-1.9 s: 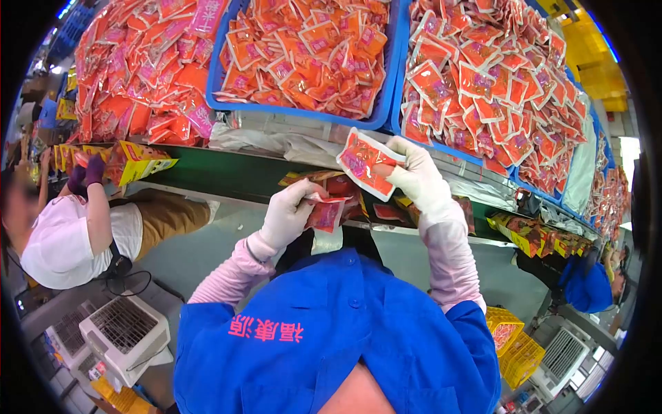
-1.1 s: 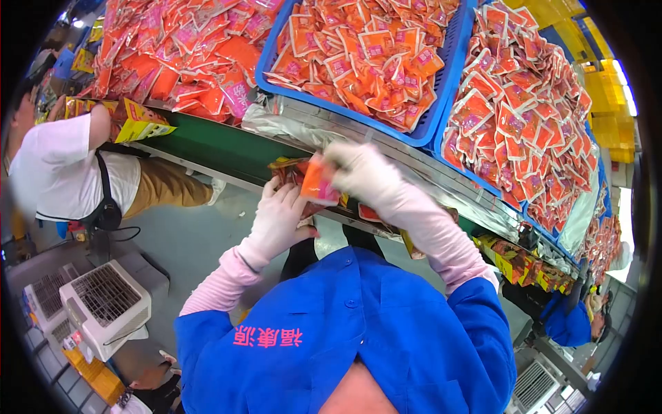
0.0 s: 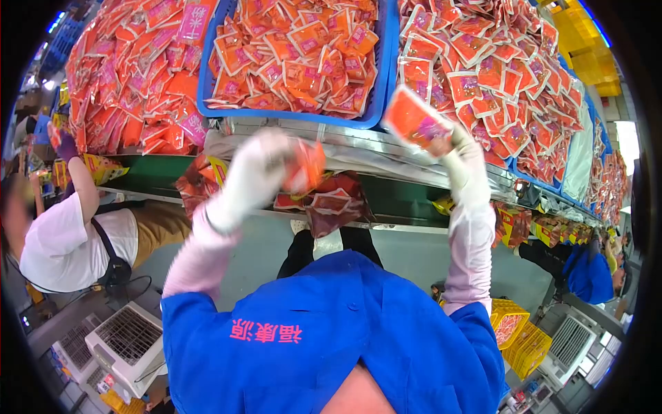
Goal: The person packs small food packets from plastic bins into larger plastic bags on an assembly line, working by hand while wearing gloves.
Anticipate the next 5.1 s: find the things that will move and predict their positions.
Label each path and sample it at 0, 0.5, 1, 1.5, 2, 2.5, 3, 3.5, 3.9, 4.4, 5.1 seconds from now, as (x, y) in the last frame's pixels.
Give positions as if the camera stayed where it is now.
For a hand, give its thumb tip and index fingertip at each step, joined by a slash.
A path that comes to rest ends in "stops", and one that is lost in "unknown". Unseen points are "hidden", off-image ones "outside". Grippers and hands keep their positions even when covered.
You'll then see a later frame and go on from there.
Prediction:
red white-edged food packet: (290, 202) (246, 207) (243, 193) (239, 175) hidden hidden hidden hidden hidden hidden hidden
orange food packet: hidden hidden (298, 95) (484, 191) (388, 199) hidden hidden hidden hidden hidden hidden
orange food packet: hidden hidden hidden hidden hidden (337, 79) (381, 189) hidden hidden hidden hidden
red white-edged food packet: hidden hidden hidden hidden hidden (417, 115) (452, 154) hidden hidden hidden hidden
yellow and red plastic bag: (333, 202) (302, 195) (247, 201) stops
yellow and red plastic bag: hidden hidden hidden (427, 215) (392, 216) (407, 209) stops
yellow and red plastic bag: hidden hidden hidden (471, 231) (471, 231) (471, 231) (471, 231) (366, 189) hidden hidden (262, 191)
left hand: (299, 163)/(303, 158) (246, 195)/(244, 191) (247, 192)/(243, 188) (218, 172)/(227, 167) (369, 236)/(370, 224) (351, 104)/(347, 97) (370, 175)/(384, 170) (335, 222)/(331, 219) outside (294, 7)/outside (283, 63)/(285, 32)
right hand: (422, 143)/(419, 127) (312, 209)/(311, 203) (307, 100)/(309, 94) (478, 194)/(477, 180) (397, 225)/(397, 219) (411, 131)/(416, 127) (453, 167)/(446, 140) (339, 215)/(340, 208) outside (327, 3)/(331, 3) (373, 56)/(364, 33)

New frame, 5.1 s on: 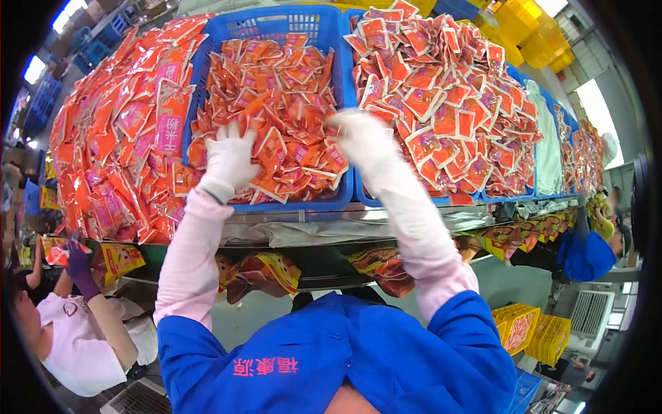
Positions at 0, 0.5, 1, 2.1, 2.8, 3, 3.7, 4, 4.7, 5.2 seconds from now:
red white-edged food packet: hidden (398, 177) (332, 280) hidden hidden hidden hidden hidden hidden hidden
red white-edged food packet: hidden hidden hidden hidden hidden hidden hidden hidden (419, 228) (375, 278)
orange food packet: hidden hidden hidden hidden hidden hidden hidden hidden (359, 245) (307, 282)
yellow and red plastic bag: (385, 269) (385, 269) (335, 280) (250, 299) (250, 299) (250, 299) (250, 299) (250, 299) hidden hidden
yellow and red plastic bag: hidden (411, 255) (411, 255) (352, 279) (324, 282) stops
yellow and red plastic bag: hidden hidden hidden hidden hidden (397, 264) (368, 263) (357, 264) (298, 317) (298, 317)
left hand: (259, 161)/(255, 129) (337, 188)/(340, 176) (318, 300)/(319, 296) (348, 290)/(350, 285) (318, 231)/(311, 225) (294, 183)/(292, 173) (349, 289)/(346, 287) (345, 285)/(342, 280) (340, 228)/(338, 222) (315, 294)/(314, 290)
right hand: (336, 143)/(325, 122) (410, 173)/(411, 167) (342, 295)/(341, 292) (386, 266)/(376, 257) (361, 219)/(363, 215) (384, 164)/(393, 157) (363, 277)/(363, 278) (353, 280)/(351, 277) (420, 246)/(416, 230) (382, 291)/(379, 285)

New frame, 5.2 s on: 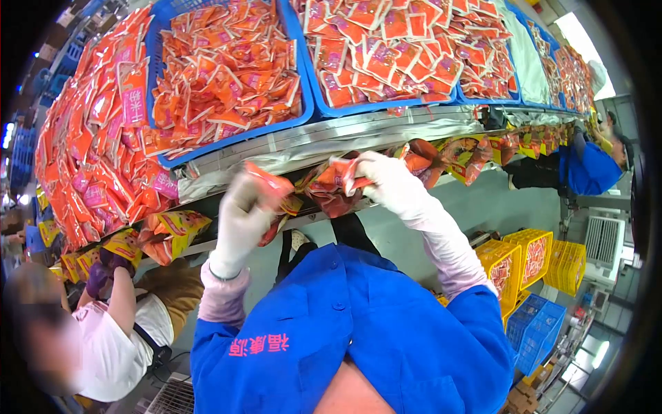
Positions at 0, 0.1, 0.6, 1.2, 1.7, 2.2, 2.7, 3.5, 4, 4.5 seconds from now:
red white-edged food packet: (348, 176) (326, 195) hidden hidden hidden hidden hidden hidden hidden hidden
orange food packet: (267, 186) (302, 228) (298, 220) (357, 181) hidden hidden hidden hidden hidden hidden
orange food packet: hidden hidden hidden hidden hidden hidden (224, 82) (287, 232) (242, 223) hidden
yellow and red plastic bag: (331, 189) (320, 183) (250, 213) (250, 213) (250, 213) (250, 213) hidden hidden hidden hidden
left hand: (277, 198)/(276, 195) (295, 229)/(299, 217) (287, 219)/(295, 211) (340, 180)/(347, 169) (297, 214)/(296, 206) (280, 211)/(277, 205) (217, 88)/(214, 80) (276, 229)/(281, 218) (239, 222)/(239, 216) (298, 222)/(296, 219)
right hand: (358, 190)/(354, 183) (339, 198)/(336, 197) (322, 151)/(320, 145) (389, 63)/(394, 65) (308, 193)/(310, 187) (297, 208)/(294, 203) (373, 66)/(371, 64) (306, 205)/(303, 204) (279, 190)/(283, 185) (302, 210)/(304, 204)

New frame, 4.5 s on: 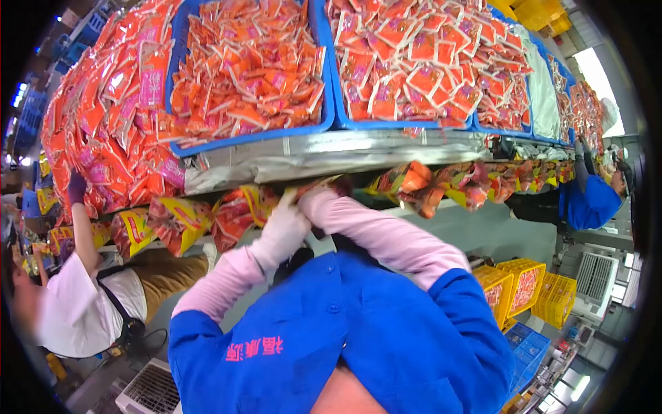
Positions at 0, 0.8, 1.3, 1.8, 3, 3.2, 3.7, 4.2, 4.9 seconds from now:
red white-edged food packet: hidden hidden hidden hidden hidden (361, 77) (356, 201) hidden hidden
left hand: (305, 228)/(303, 225) (302, 107)/(301, 101) (321, 231)/(313, 227) (302, 109)/(298, 103) (309, 217)/(304, 213) (289, 115)/(282, 111) (336, 216)/(337, 208) (301, 223)/(297, 219) (278, 77)/(272, 76)
right hand: (309, 216)/(311, 211) (402, 104)/(402, 93) (323, 213)/(323, 209) (368, 91)/(375, 89) (332, 188)/(332, 185) (359, 100)/(357, 87) (360, 195)/(353, 183) (293, 200)/(293, 197) (383, 72)/(383, 68)

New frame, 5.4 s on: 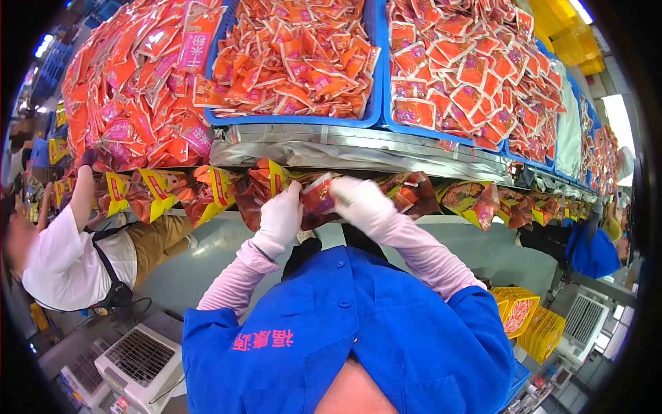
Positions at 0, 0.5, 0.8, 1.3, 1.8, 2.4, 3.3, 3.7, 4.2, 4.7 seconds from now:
orange food packet: (305, 122) (274, 192) (354, 199) hidden hidden hidden hidden hidden hidden hidden
red white-edged food packet: hidden hidden hidden hidden (401, 92) (380, 177) hidden hidden hidden hidden
orange food packet: hidden hidden hidden hidden hidden hidden (308, 68) (372, 214) hidden hidden
left hand: (300, 201)/(298, 194) (261, 185)/(267, 171) (328, 195)/(340, 184) (315, 219)/(315, 218) (336, 87)/(326, 78) (345, 205)/(354, 198) (315, 88)/(312, 77) (358, 214)/(366, 206) (323, 222)/(323, 221) (299, 207)/(292, 204)
right hand: (333, 195)/(334, 192) (377, 133)/(375, 114) (415, 112)/(418, 101) (323, 213)/(325, 211) (401, 103)/(404, 80) (386, 181)/(375, 169) (429, 93)/(435, 81) (445, 112)/(442, 107) (320, 209)/(323, 209) (327, 205)/(325, 205)

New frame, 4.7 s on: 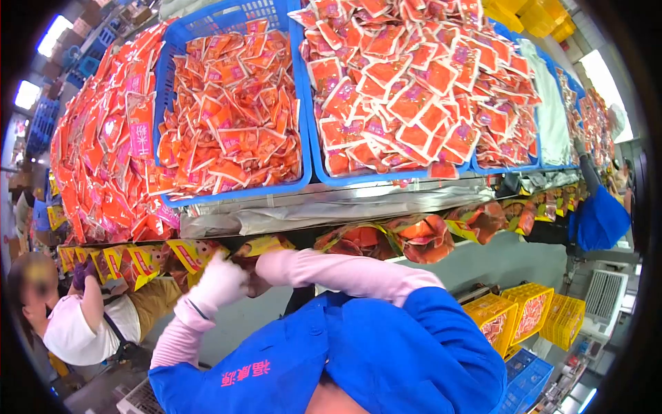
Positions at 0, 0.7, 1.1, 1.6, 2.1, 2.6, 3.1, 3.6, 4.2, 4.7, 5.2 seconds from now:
red white-edged food packet: hidden hidden hidden hidden hidden hidden (362, 145) (269, 258) (250, 260) (320, 270) hidden
left hand: (247, 279)/(240, 277) (282, 278)/(287, 274) (274, 285)/(273, 285) (233, 178)/(224, 174) (277, 280)/(277, 273) (258, 248)/(254, 246) (226, 163)/(227, 157) (261, 282)/(258, 277) (224, 186)/(214, 181) (309, 285)/(303, 270) (258, 225)/(253, 222)
right hand: (274, 273)/(275, 271) (331, 236)/(324, 223) (276, 265)/(283, 262) (348, 159)/(357, 153) (294, 274)/(290, 266) (293, 245)/(294, 241) (370, 156)/(376, 141) (281, 262)/(277, 255) (263, 266)/(263, 253) (320, 274)/(317, 263) (293, 241)/(296, 237)

